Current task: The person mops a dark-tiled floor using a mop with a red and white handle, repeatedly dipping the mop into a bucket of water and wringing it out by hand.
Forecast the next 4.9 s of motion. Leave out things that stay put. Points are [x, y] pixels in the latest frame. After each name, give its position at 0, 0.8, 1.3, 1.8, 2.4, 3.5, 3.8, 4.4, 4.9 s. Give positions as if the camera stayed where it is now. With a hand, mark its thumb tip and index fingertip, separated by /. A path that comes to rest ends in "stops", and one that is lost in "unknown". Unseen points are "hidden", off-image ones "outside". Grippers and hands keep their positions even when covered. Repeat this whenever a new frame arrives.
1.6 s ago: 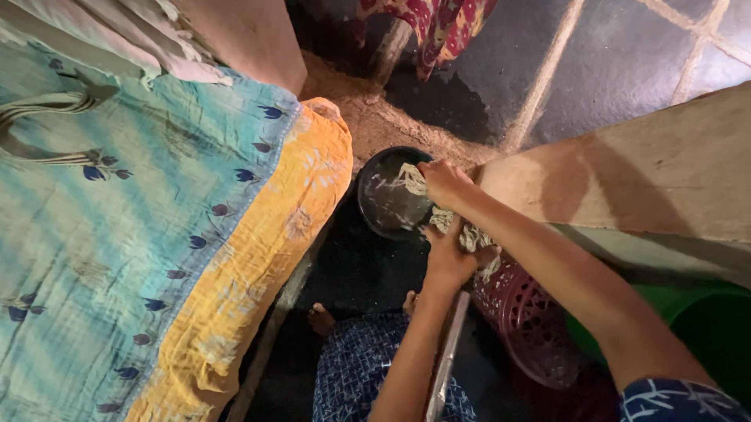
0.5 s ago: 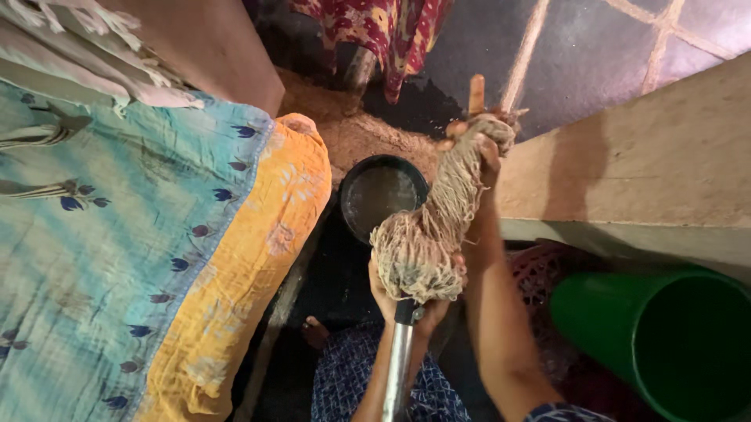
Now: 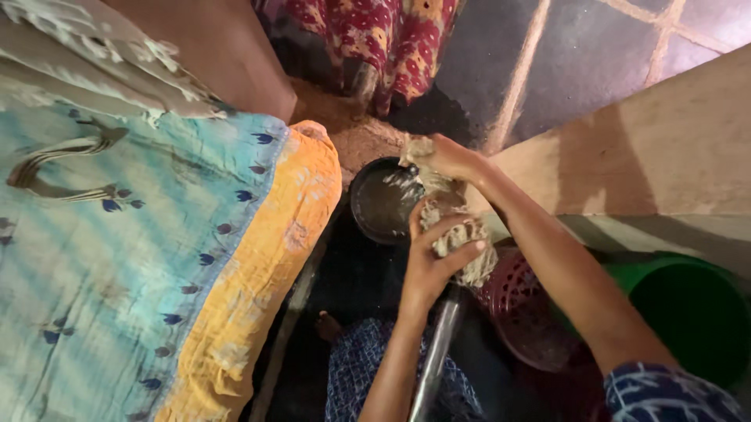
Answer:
string mop with red and silver handle: [460, 258] [471, 251] [475, 283] [447, 287] [522, 419] [559, 176] [509, 190] [560, 207] [432, 232]
left hand: [480, 251]/[471, 223] [498, 237]/[465, 197] [496, 264]/[479, 240] [368, 256]/[414, 225] [415, 367]/[445, 228] [735, 306]/[738, 305] [594, 221]/[581, 204] [659, 264]/[660, 230] [329, 204]/[362, 170]
right hand: [412, 162]/[404, 157] [409, 134]/[394, 115] [486, 117]/[451, 12] [738, 97]/[683, 17] unknown

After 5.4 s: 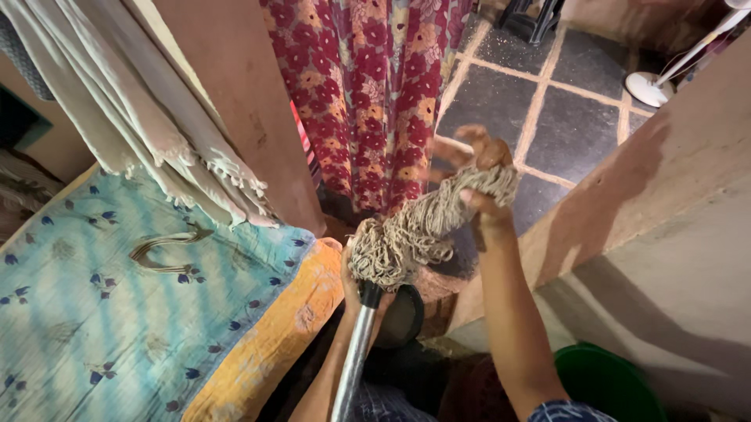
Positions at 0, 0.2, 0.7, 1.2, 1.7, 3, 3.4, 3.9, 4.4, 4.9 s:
string mop with red and silver handle: [381, 258] [378, 254] [393, 257] [422, 224] [416, 250] [419, 266] [336, 408] outside outside outside
left hand: [348, 240]/[375, 226] [344, 239]/[363, 220] [399, 241]/[399, 226] [468, 257]/[461, 256] [462, 250]/[447, 242] [456, 326]/[445, 316] [368, 335]/[357, 329] outside outside outside
right hand: [456, 185]/[479, 169] [459, 181]/[484, 162] [477, 153]/[461, 180] [385, 161]/[396, 177] [364, 200]/[378, 210] [423, 209]/[424, 218] [370, 312]/[346, 318] outside outside outside

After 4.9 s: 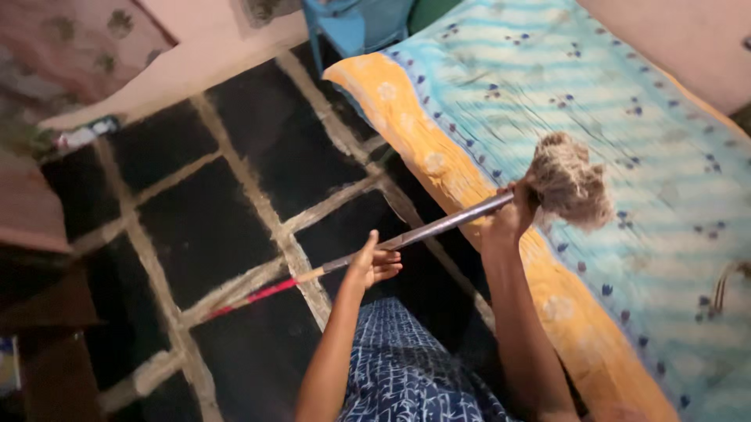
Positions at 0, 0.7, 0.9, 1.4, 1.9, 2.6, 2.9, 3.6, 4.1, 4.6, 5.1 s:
string mop with red and silver handle: [405, 239] [235, 166] [232, 123] [212, 105] [176, 96] [104, 11] [79, 29] outside outside [114, 15] outside
left hand: [373, 232]/[395, 256] [236, 151]/[262, 170] [244, 110]/[257, 139] [232, 106]/[226, 129] [172, 82]/[207, 108] outside [37, 3]/[13, 5] outside outside outside/[57, 2] outside
right hand: [524, 181]/[524, 186] [440, 215]/[421, 221] [440, 202]/[429, 203] [387, 182]/[382, 182] [251, 168]/[253, 141] [199, 55]/[205, 34] [233, 89]/[239, 77] [101, 28]/[112, 21] [138, 20]/[138, 18] [140, 39]/[138, 39] [5, 101]/[5, 102]

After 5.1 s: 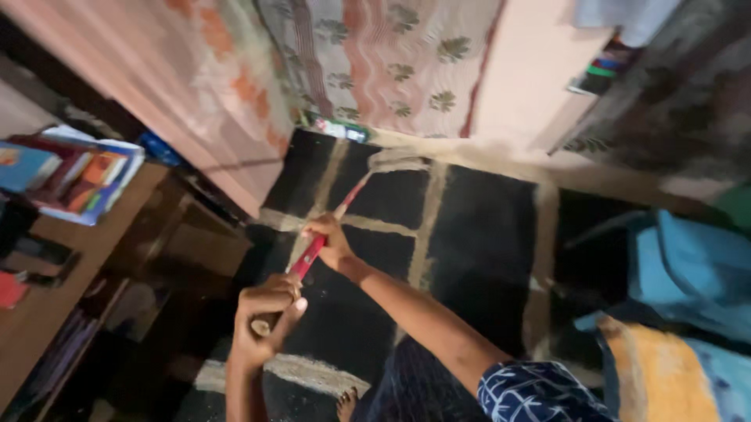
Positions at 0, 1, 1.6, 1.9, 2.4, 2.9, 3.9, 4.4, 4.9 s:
string mop with red and silver handle: [323, 237] [285, 240] [412, 258] [404, 275] [224, 299] [248, 370] outside outside outside
left hand: [302, 301]/[285, 315] [141, 310]/[162, 321] [319, 225]/[332, 250] [303, 275]/[301, 288] outside outside outside outside outside
right hand: [307, 233]/[306, 233] [263, 264]/[270, 262] [416, 256]/[426, 251] [413, 259]/[419, 254] [216, 299]/[224, 297] [246, 363]/[248, 354] [406, 408]/[404, 412] outside outside

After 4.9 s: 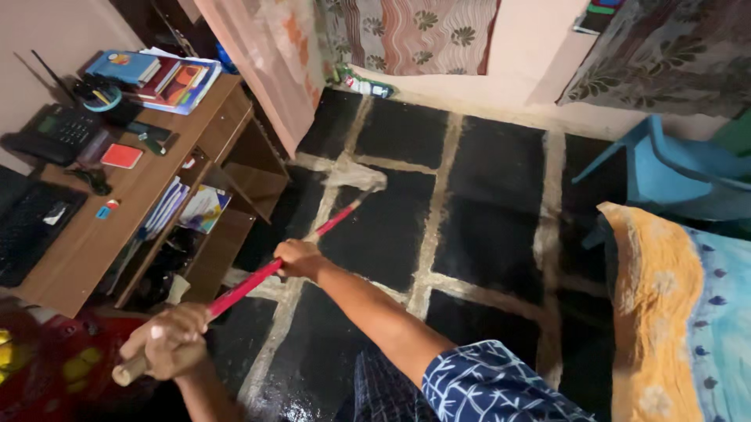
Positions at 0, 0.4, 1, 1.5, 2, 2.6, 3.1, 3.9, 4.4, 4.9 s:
string mop with red and silver handle: [296, 249] [382, 238] [402, 259] [252, 291] [262, 346] [440, 352] [424, 406] outside outside outside
left hand: [162, 331]/[183, 335] [286, 234]/[297, 252] [348, 251]/[336, 272] [162, 346]/[179, 369] outside [376, 415]/outside outside outside outside outside
right hand: [280, 270]/[282, 267] [381, 234]/[384, 231] [406, 244]/[409, 248] [238, 288]/[254, 288] [255, 348]/[256, 344] [422, 335]/[424, 333] [409, 356]/[411, 365] outside outside [403, 416]/[402, 412]

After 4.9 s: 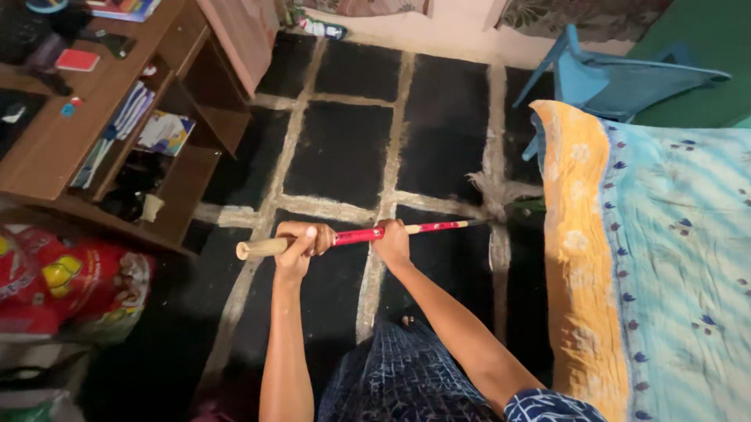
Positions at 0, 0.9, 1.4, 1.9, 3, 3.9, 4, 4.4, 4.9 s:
string mop with red and silver handle: [378, 233] [150, 352] [240, 277] [352, 157] [198, 212] [230, 234] [225, 258] outside [301, 356]
left hand: [309, 233]/[301, 256] outside [95, 351]/[123, 357] [274, 130]/[279, 153] [112, 267]/[154, 276] [181, 280]/[207, 300] [191, 315]/[216, 322] outside outside
right hand: [376, 232]/[375, 231] [151, 387]/[149, 378] [248, 286]/[247, 282] [347, 164]/[350, 166] [202, 243]/[197, 242] [222, 244]/[240, 242] [217, 271]/[230, 269] outside [297, 361]/[295, 359]

